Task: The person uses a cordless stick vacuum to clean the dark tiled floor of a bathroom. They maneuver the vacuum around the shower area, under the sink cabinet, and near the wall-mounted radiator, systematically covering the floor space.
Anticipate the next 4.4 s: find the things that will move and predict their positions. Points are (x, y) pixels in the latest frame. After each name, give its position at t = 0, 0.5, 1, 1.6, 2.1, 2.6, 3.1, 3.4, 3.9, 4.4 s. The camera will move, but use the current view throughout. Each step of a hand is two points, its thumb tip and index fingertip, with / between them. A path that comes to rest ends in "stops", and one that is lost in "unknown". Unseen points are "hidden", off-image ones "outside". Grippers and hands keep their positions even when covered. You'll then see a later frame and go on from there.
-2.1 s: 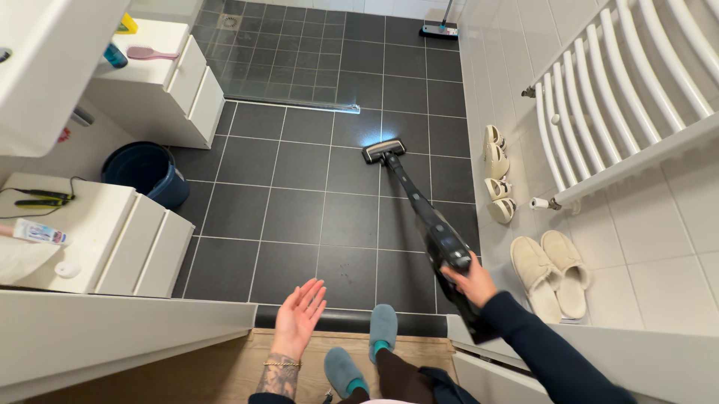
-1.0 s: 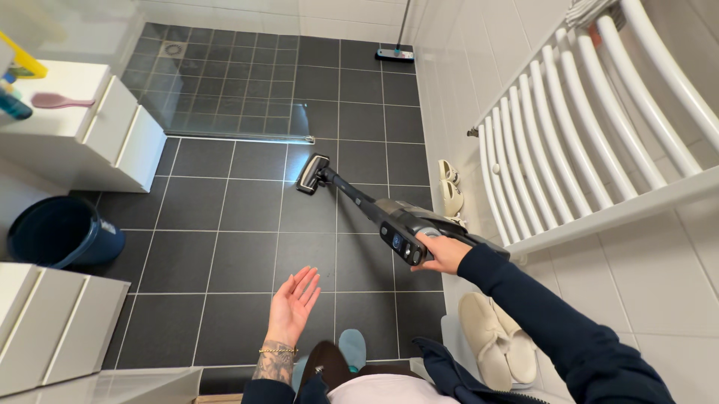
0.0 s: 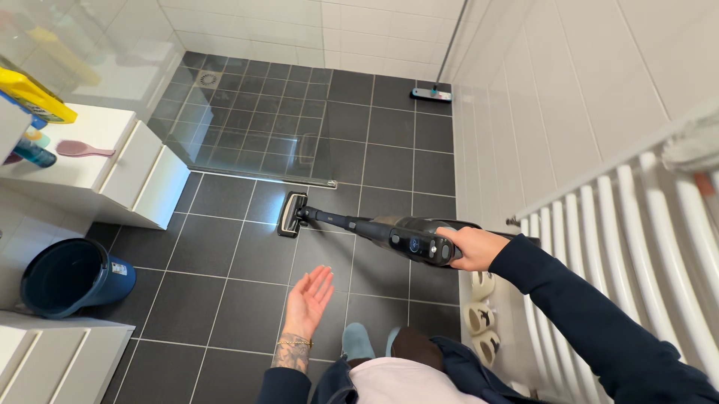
black cordless stick vacuum: (389, 233) (368, 168) (345, 134) (314, 141) (289, 138) (291, 139) (327, 127) (345, 129) (354, 157) (322, 149)
left hand: (306, 275)/(321, 266) (269, 230)/(281, 220) (238, 233)/(248, 218) (260, 255)/(262, 240) unknown
right hand: (450, 262)/(442, 244) (420, 172)/(408, 160) (398, 128)/(381, 120) (353, 130)/(352, 125) (320, 131)/(321, 126) (321, 134)/(318, 124) (369, 117)/(358, 105) (398, 117)/(387, 106) (400, 156)/(399, 148) (359, 152)/(357, 142)

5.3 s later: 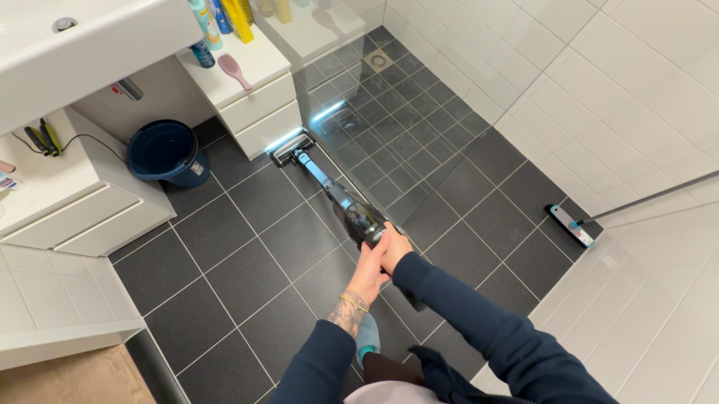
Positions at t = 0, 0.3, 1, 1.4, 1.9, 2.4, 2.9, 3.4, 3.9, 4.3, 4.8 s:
black cordless stick vacuum: (354, 213) (363, 225) (440, 312) (489, 387) outside (477, 341) (425, 275) (378, 240) (372, 206) (371, 199) (349, 216)
left hand: (384, 232)/(383, 232) (395, 250)/(395, 243) (514, 372)/(515, 362) outside outside (535, 384)/(555, 387) (466, 305)/(490, 306) (425, 265)/(441, 262) (414, 224)/(426, 219) (411, 211)/(404, 211) (399, 223)/(393, 226)
right hand: (369, 244)/(378, 230) (384, 262)/(393, 239) (495, 378)/(501, 356) outside outside (523, 403)/(521, 366) (471, 330)/(464, 301) (432, 280)/(421, 260) (423, 236)/(415, 221) (404, 229)/(401, 212) (381, 246)/(378, 239)

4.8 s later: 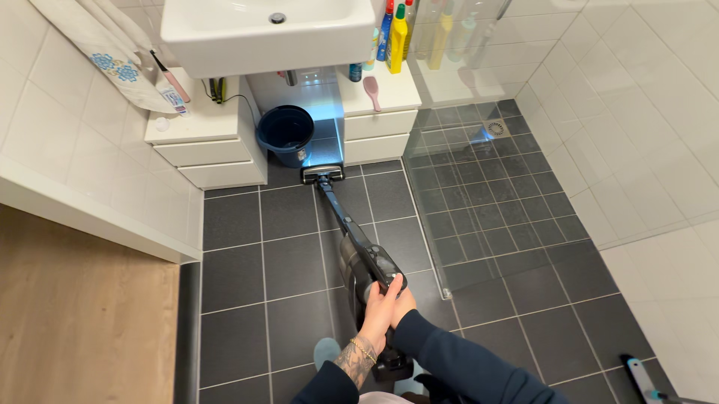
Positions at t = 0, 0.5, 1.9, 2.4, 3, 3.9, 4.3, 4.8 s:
black cordless stick vacuum: (362, 249) (319, 261) (341, 276) (337, 267) (346, 270) (347, 294) (336, 278) (323, 260)
left hand: (397, 278)/(394, 278) (357, 295)/(339, 288) (324, 309)/(344, 307) (222, 316)/(259, 294) (127, 371)/(178, 326) (134, 368)/(183, 326) (112, 392)/(160, 345) (96, 403)/(145, 356)
right hand: (380, 292)/(381, 284) (342, 286)/(339, 284) (345, 322)/(350, 318) (333, 293)/(353, 292) (347, 298)/(366, 283) (347, 341)/(365, 312) (335, 321)/(353, 298) (324, 287)/(339, 283)

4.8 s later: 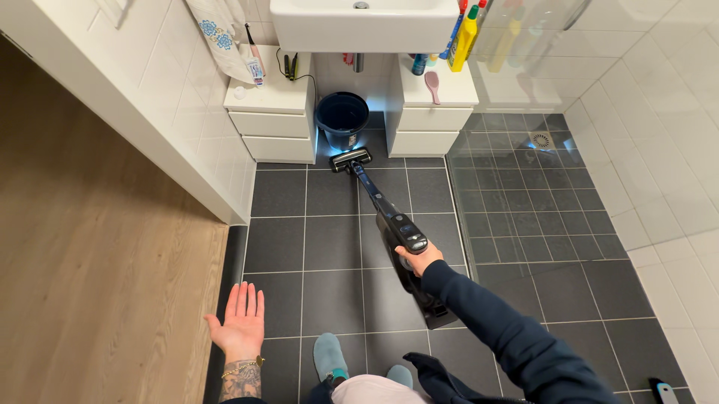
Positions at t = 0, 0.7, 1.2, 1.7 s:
black cordless stick vacuum: (395, 224) (373, 230) (377, 230) (353, 227)
left hand: (202, 315)/(237, 286) (189, 295)/(227, 271) (199, 285)/(236, 266) (194, 285)/(231, 265)
right hand: (396, 249)/(407, 248) (377, 258)/(384, 267) (388, 275)/(397, 263) (358, 253)/(362, 268)

